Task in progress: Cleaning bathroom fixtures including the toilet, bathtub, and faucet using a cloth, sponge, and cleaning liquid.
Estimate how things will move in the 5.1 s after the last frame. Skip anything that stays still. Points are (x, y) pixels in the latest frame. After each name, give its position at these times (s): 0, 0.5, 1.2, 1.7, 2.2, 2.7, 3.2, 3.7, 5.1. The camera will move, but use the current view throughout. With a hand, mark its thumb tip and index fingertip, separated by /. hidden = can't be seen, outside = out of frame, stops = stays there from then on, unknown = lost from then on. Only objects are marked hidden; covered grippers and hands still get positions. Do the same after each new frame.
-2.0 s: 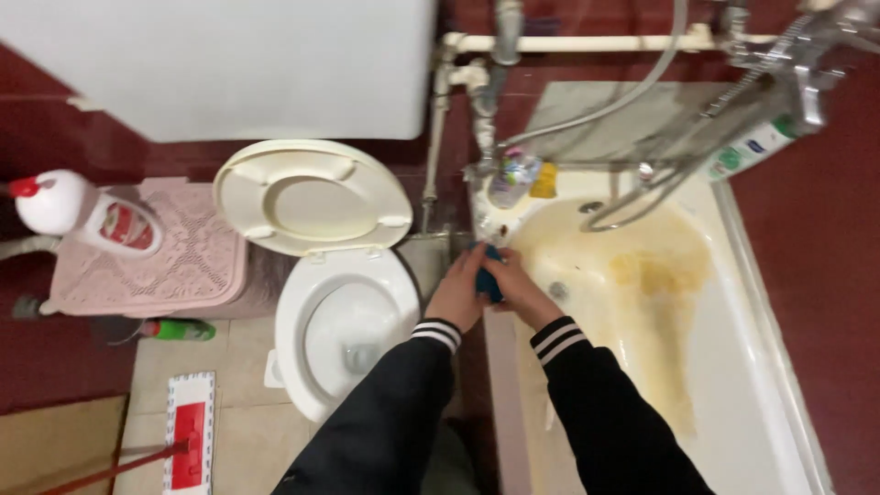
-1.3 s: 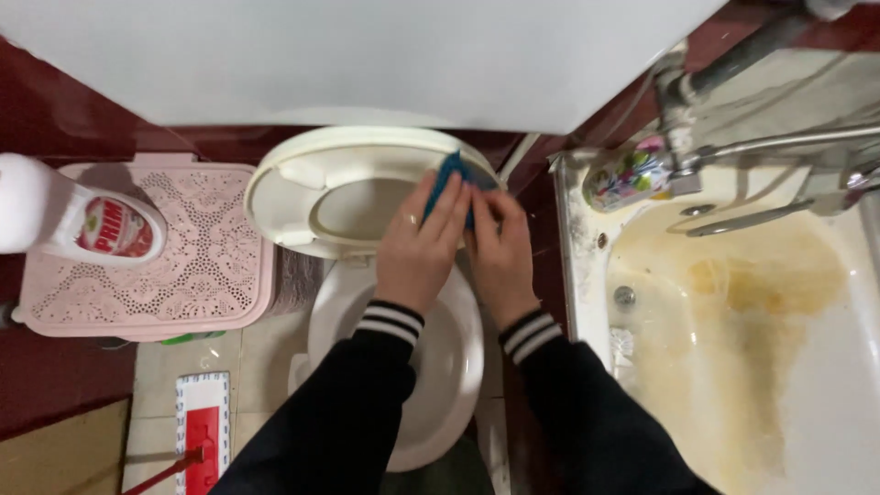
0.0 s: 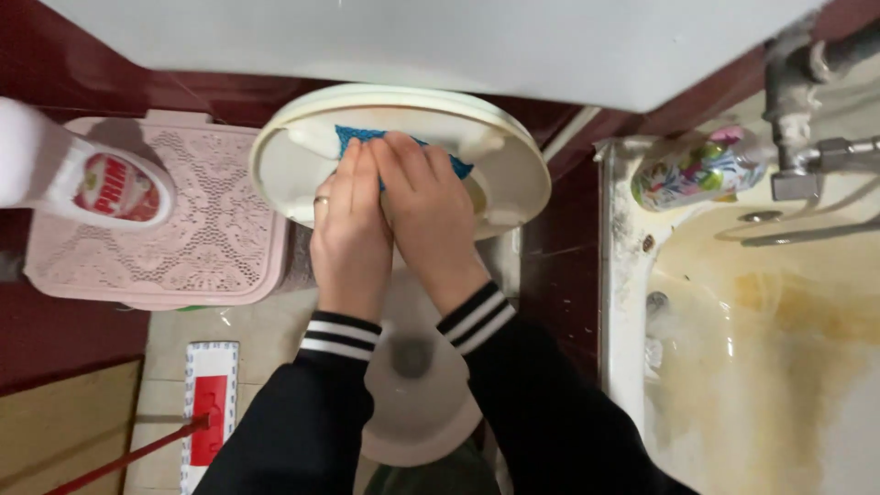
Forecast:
blue cleaning cloth: (403, 151) (498, 198) (454, 227) (361, 231) (366, 259) (424, 251) (478, 296) (446, 415) (472, 393)
left hand: (370, 182)/(375, 148) (489, 218)/(502, 204) (450, 244)/(458, 231) (362, 251)/(366, 237) (352, 289)/(356, 269) (422, 284)/(425, 263) (463, 316)/(476, 299) (434, 413)/(448, 403) (448, 396)/(454, 381)
right hand: (394, 161)/(383, 141) (514, 211)/(507, 200) (470, 238)/(462, 231) (379, 247)/(369, 235) (368, 274)/(354, 266) (437, 264)/(431, 263) (491, 312)/(478, 298) (459, 424)/(447, 405) (483, 398)/(492, 396)

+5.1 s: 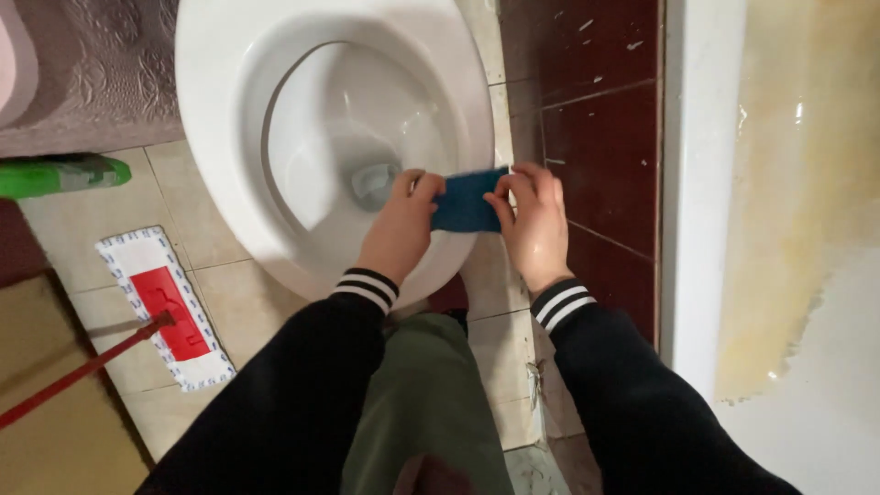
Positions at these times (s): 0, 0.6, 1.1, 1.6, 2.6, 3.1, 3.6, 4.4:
blue cleaning cloth: (469, 201) (459, 102) outside (199, 72) (262, 231) (436, 176) (427, 253) (303, 296)
left hand: (435, 213)/(440, 190) (449, 149)/(442, 102) (396, 32)/(400, 4) (220, 108)/(199, 73) (281, 246)/(269, 250) (442, 195)/(448, 181) (420, 272)/(427, 261) (264, 241)/(289, 222)
right hand: (486, 205)/(499, 198) (465, 135)/(450, 102) (411, 38)/(399, 7) (214, 88)/(188, 65) (271, 241)/(262, 243) (431, 194)/(440, 186) (434, 243)/(447, 253) (264, 355)/(306, 241)

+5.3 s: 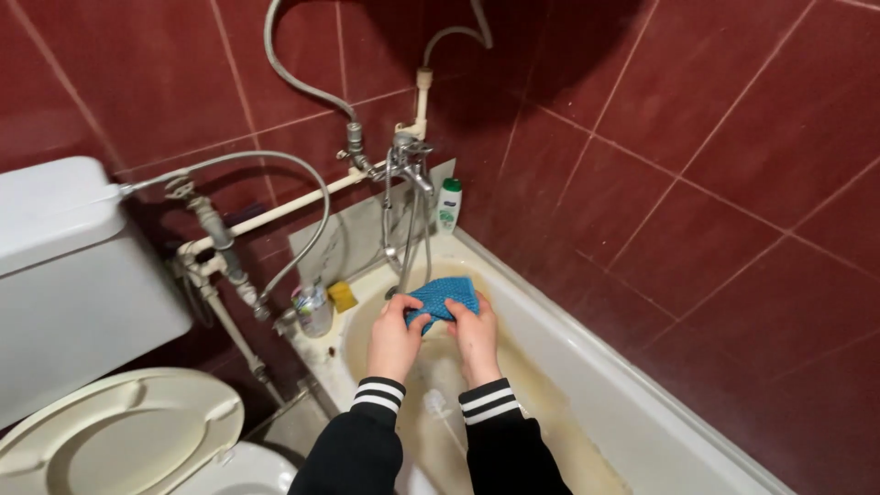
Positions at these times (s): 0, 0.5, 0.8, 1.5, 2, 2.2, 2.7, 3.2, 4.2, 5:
blue cleaning cloth: (443, 298) (457, 274) (441, 253) (424, 240) (431, 229) (441, 214) (479, 215) (515, 212) (429, 340) (248, 427)
cream toilet seat and lid: (121, 437) (121, 437) (121, 437) (121, 437) (121, 437) (121, 437) (121, 437) (121, 437) (121, 437) (160, 421)
left hand: (426, 318)/(418, 310) (432, 259)/(436, 260) (425, 174)/(415, 141) (426, 159)/(421, 149) (428, 168)/(425, 147) (429, 180)/(420, 144) (481, 219)/(479, 214) (511, 235)/(504, 212) (302, 370)/(296, 358) (76, 440)/(38, 417)
right hand: (444, 299)/(471, 293) (459, 262)/(465, 268) (444, 246)/(449, 244) (424, 218)/(431, 224) (440, 215)/(443, 220) (455, 200)/(454, 214) (492, 184)/(478, 203) (504, 200)/(506, 219) (403, 343)/(432, 339) (243, 400)/(259, 412)

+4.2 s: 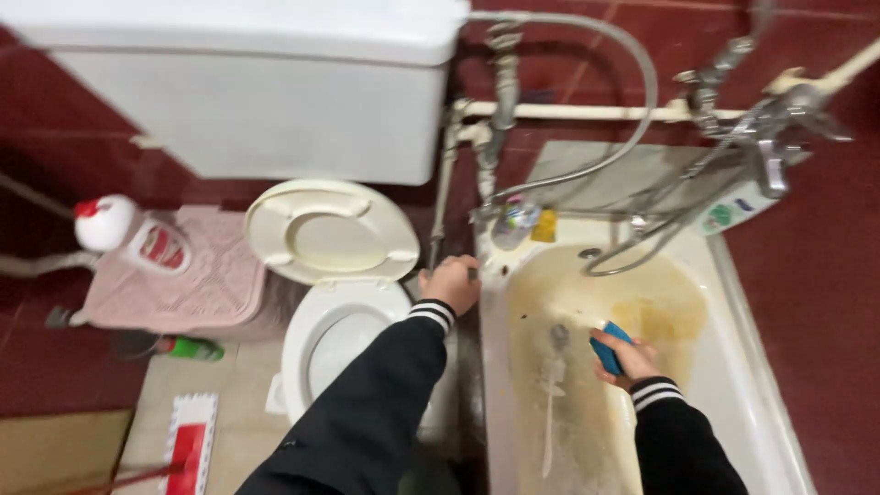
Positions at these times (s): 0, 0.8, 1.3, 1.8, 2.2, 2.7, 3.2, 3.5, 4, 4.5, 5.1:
blue cleaning cloth: (610, 346) (409, 293) (362, 209) (359, 208) (328, 207) (381, 319) (396, 361) (396, 366) (392, 302) (367, 290) (333, 287)
cream toilet seat and lid: (333, 232) (360, 233) (365, 232) (358, 231) (356, 225) (358, 241) (341, 361) (348, 347) stops
left hand: (477, 284)/(479, 267) (304, 213)/(293, 180) (293, 199)/(304, 183) (289, 199)/(298, 181) (291, 192)/(293, 178) (295, 227)/(291, 217) (323, 439)/(343, 415) (338, 443)/(352, 424) (344, 449)/(360, 425) (310, 402)/(312, 404) (311, 367)/(310, 373)
right hand: (583, 331)/(611, 345) (418, 271)/(422, 286) (341, 216)/(350, 204) (340, 218)/(340, 207) (312, 218)/(309, 206) (381, 313)/(394, 321) (393, 380)/(404, 355) (376, 378)/(399, 368) (381, 317)/(392, 302) (357, 309)/(363, 291) (334, 306)/(334, 286)

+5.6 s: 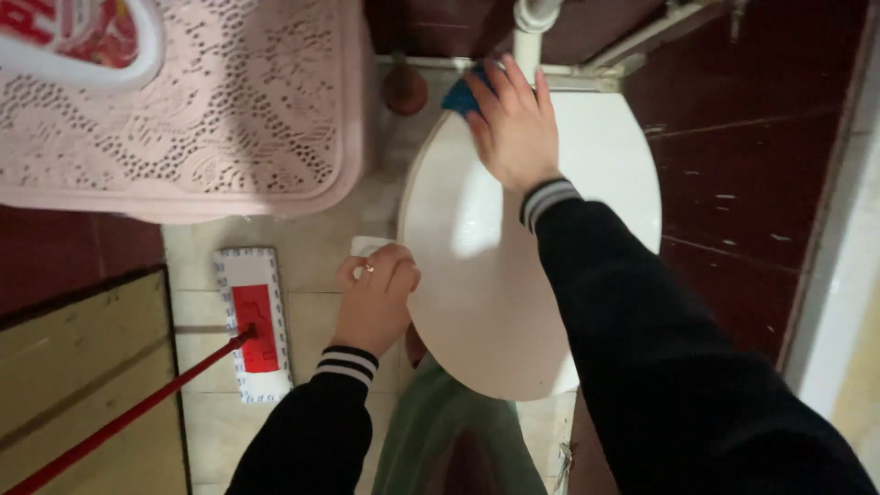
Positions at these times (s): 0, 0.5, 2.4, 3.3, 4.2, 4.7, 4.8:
blue cleaning cloth: (467, 94) (443, 288) (425, 320) outside hidden hidden hidden
left hand: (396, 286)/(410, 283) (397, 304)/(412, 302) (348, 403)/(371, 377) outside unknown
right hand: (473, 116)/(474, 80) (405, 339)/(398, 319) (443, 315)/(431, 317) outside unknown

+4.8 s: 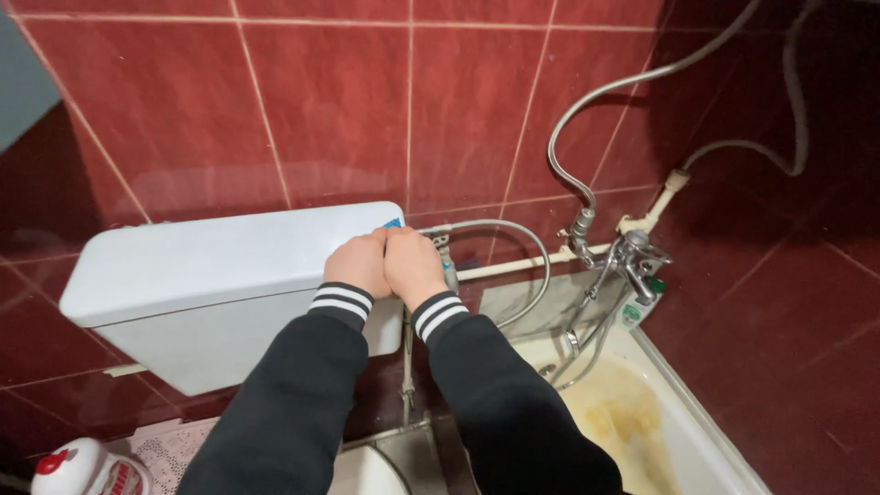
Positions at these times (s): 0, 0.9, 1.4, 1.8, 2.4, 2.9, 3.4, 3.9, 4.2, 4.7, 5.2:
blue cleaning cloth: (392, 226) (401, 228) (486, 293) (598, 366) (637, 344) (625, 325) (625, 322) (622, 330) (629, 348) (674, 361) (715, 366)
white cistern flush lever: hidden (370, 240) (390, 248) (390, 248) hidden hidden hidden hidden hidden hidden hidden
left hand: (387, 275)/(387, 241) (397, 288)/(400, 237) (462, 287)/(474, 283) (579, 352)/(577, 346) (651, 289)/(647, 253) (655, 257)/(648, 249) (656, 257)/(648, 250) (656, 260)/(650, 250) (635, 293)/(639, 260) (670, 368)/(664, 360) (666, 391)/(666, 375)
right hand: (395, 244)/(392, 244) (402, 254)/(408, 244) (487, 294)/(482, 275) (590, 370)/(594, 351) (640, 343)/(648, 338) (627, 319)/(632, 314) (630, 320)/(633, 316) (624, 324)/(633, 325) (639, 342)/(642, 338) (701, 314)/(674, 334) (709, 356)/(708, 379)

